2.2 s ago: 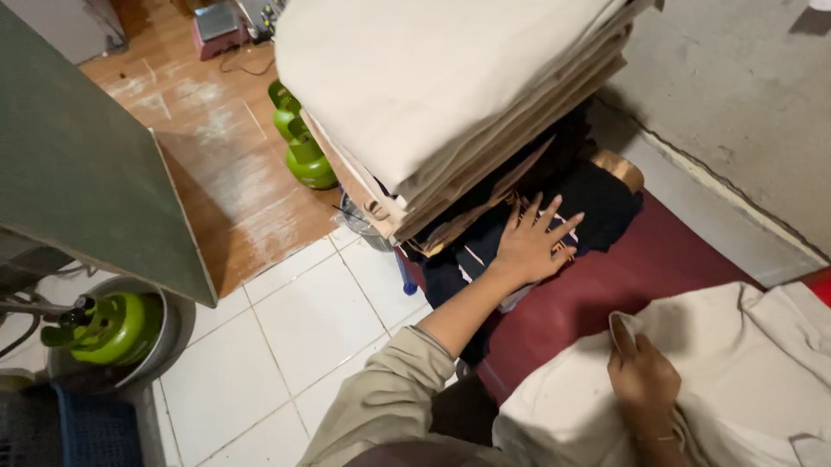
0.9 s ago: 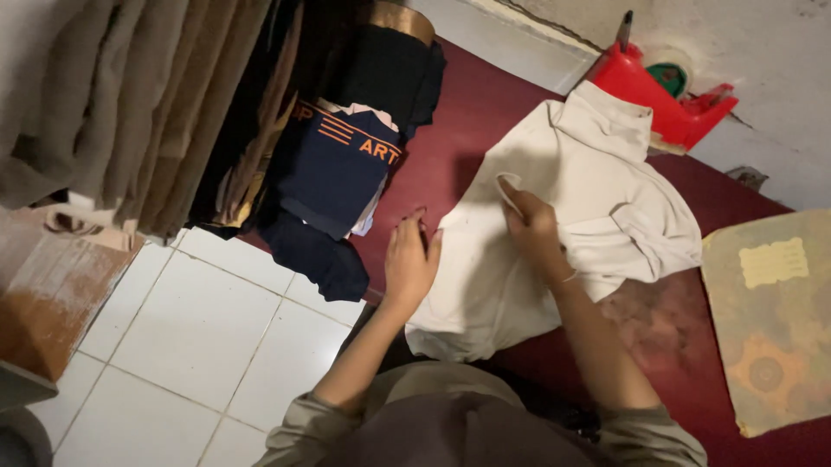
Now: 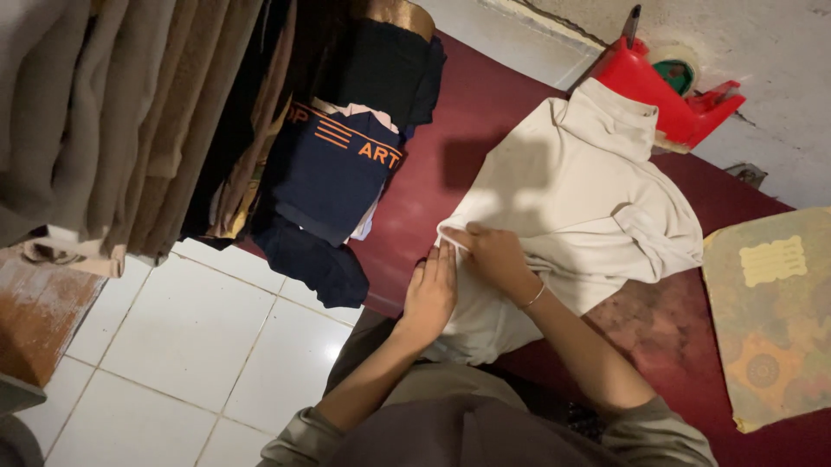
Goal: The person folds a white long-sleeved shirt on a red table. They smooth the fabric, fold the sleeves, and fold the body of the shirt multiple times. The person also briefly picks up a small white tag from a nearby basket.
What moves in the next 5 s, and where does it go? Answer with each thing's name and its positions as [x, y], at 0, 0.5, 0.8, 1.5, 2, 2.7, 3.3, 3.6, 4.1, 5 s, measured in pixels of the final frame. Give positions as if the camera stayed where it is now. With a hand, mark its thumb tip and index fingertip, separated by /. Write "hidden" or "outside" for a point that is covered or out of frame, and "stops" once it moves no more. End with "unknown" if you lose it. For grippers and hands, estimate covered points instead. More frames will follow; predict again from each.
white long-sleeved shirt: [558, 218] [558, 221] [556, 222] [556, 221] [559, 223] [556, 234] [558, 234] [557, 230] [550, 235] [549, 233]
left hand: [446, 278]/[446, 244] [447, 276]/[448, 244] [450, 273]/[453, 249] [452, 272]/[452, 248] [456, 250]/[459, 220] [460, 262]/[475, 203] [459, 262]/[474, 200] [457, 262]/[474, 198] [466, 258]/[482, 199] [465, 258]/[484, 198]
right hand: [465, 247]/[444, 228] [465, 241]/[451, 220] [475, 226]/[464, 203] [479, 221]/[472, 199] [501, 234]/[485, 199] [489, 250]/[477, 222] [494, 251]/[475, 223] [494, 243]/[476, 216] [503, 235]/[489, 210] [490, 251]/[475, 240]

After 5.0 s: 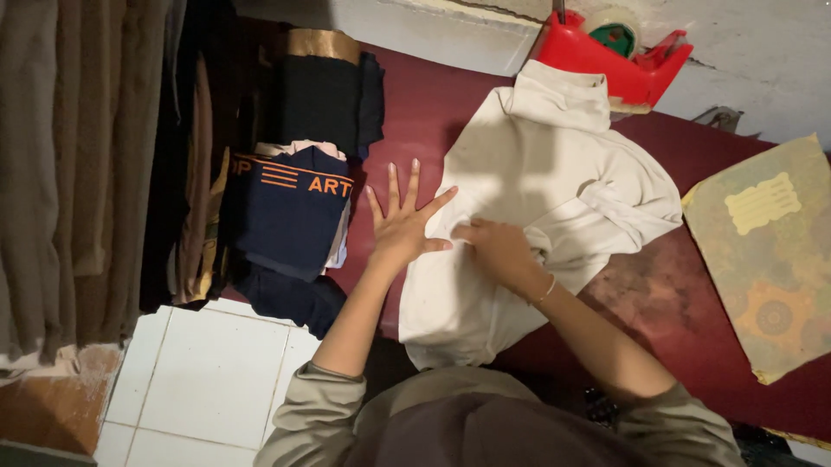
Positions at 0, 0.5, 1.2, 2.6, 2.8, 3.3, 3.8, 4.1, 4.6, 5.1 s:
white long-sleeved shirt: [526, 210] [526, 209] [524, 210] [524, 211] [523, 216] [521, 235] [522, 240] [518, 236] [519, 237] [526, 234]
left hand: [448, 253]/[453, 189] [448, 259]/[454, 186] [447, 261]/[453, 188] [449, 245]/[448, 173] [449, 249]/[447, 171] [444, 293]/[433, 240] [462, 230]/[449, 169] [462, 237]/[442, 160] [462, 237]/[443, 154] [469, 214]/[458, 173]
right hand: [471, 241]/[454, 233] [467, 249]/[445, 239] [475, 244]/[453, 223] [470, 242]/[453, 215] [469, 220]/[456, 184] [506, 331]/[484, 302] [487, 231]/[460, 196] [472, 223]/[451, 196] [465, 230]/[452, 210] [491, 193]/[467, 171]

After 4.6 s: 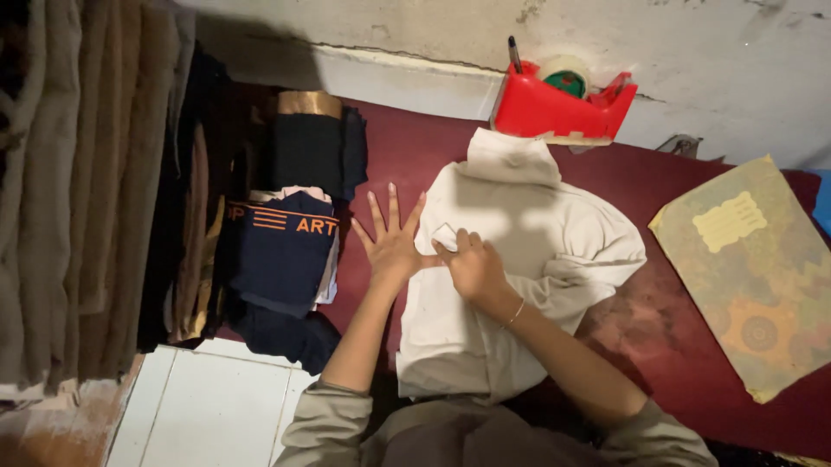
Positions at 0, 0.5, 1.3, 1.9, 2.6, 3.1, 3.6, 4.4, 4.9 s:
white long-sleeved shirt: [500, 262] [505, 258] [502, 257] [499, 253] [501, 256] [498, 258] [495, 263] [525, 290] [522, 260]
left hand: [447, 266]/[422, 191] [452, 244]/[438, 207] [448, 236]/[437, 174] [443, 242]/[431, 172] [445, 245]/[432, 175] [445, 248]/[432, 177] [439, 238]/[429, 180] [470, 225]/[434, 193] [526, 364]/[531, 315]
right hand: [449, 259]/[435, 242] [469, 223]/[445, 204] [473, 235]/[452, 211] [446, 216]/[437, 182] [467, 246]/[451, 216] [462, 244]/[451, 212] [507, 300]/[505, 267] [656, 382]/[677, 347] [556, 375]/[540, 342]

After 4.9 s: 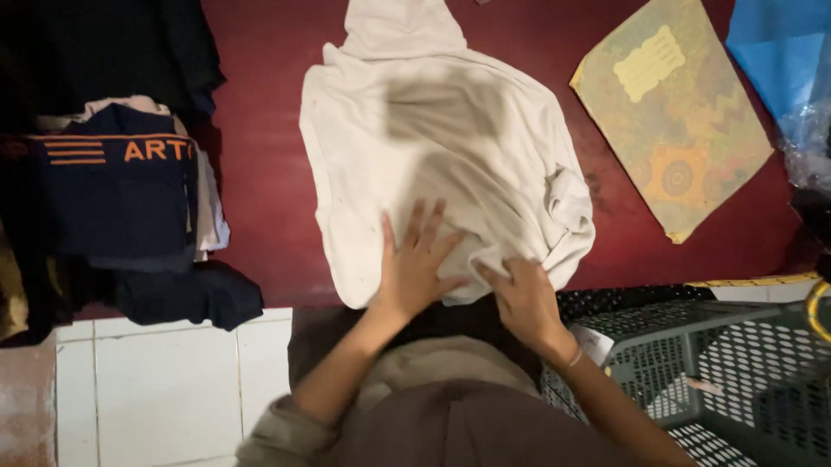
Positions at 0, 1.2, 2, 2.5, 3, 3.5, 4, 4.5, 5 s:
white long-sleeved shirt: [441, 169] [432, 180] [439, 173] [453, 212] [481, 128] [473, 114] [458, 166] [403, 143] [388, 128]
left hand: [466, 284]/[463, 231] [460, 284]/[456, 225] [463, 310]/[459, 226] [354, 102]/[339, 91] [297, 5]/outside [342, 260]/[331, 228] [311, 338]/[318, 349] [342, 221]/[309, 154] [352, 218]/[318, 141]
right hand: [498, 290]/[475, 260] [473, 298]/[452, 263] [569, 337]/[532, 325] [542, 190]/[555, 171] [638, 71]/[677, 36] [630, 264]/[638, 264] [747, 294]/[732, 273] [419, 176]/[415, 157] [356, 190]/[321, 164]

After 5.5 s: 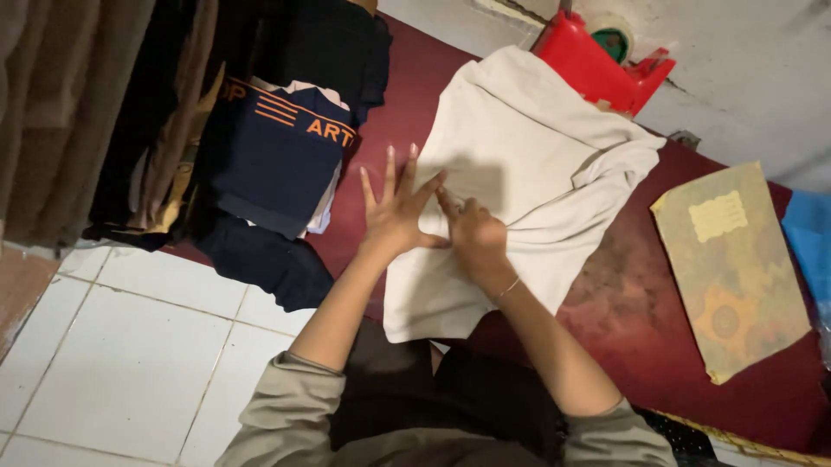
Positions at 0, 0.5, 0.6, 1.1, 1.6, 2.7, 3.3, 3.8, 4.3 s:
left hand: [443, 249]/[443, 173] [444, 225]/[439, 187] [443, 225]/[437, 184] [440, 237]/[432, 189] [437, 233]/[427, 183] [448, 222]/[429, 174] [437, 223]/[425, 171] [445, 227]/[418, 170] [451, 236]/[424, 178]
right hand: [455, 220]/[441, 186] [460, 207]/[459, 199] [456, 213]/[452, 200] [447, 232]/[440, 200] [450, 212]/[439, 182] [454, 221]/[439, 194] [455, 204]/[460, 180] [450, 204]/[451, 160] [454, 227]/[450, 187]

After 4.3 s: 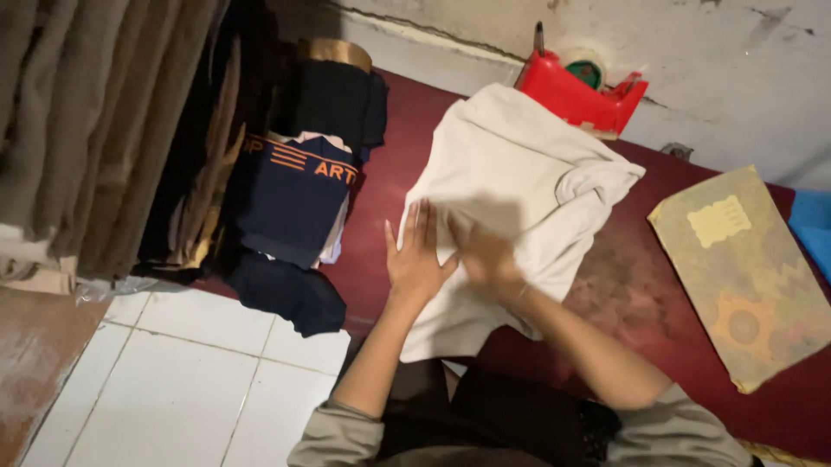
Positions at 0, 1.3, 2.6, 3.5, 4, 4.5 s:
white long-sleeved shirt: [506, 218] [509, 206] [542, 282] [547, 281] [550, 272] [556, 270]
left hand: [458, 259]/[428, 206] [462, 257]/[426, 209] [456, 304]/[474, 277] [473, 155]/[460, 147] [496, 186]/[502, 150] [416, 288]/[401, 247]
right hand: [461, 250]/[454, 213] [441, 178]/[437, 168] [472, 321]/[472, 296] [718, 237]/[722, 235] [593, 233]/[608, 201] [593, 248]/[610, 219]

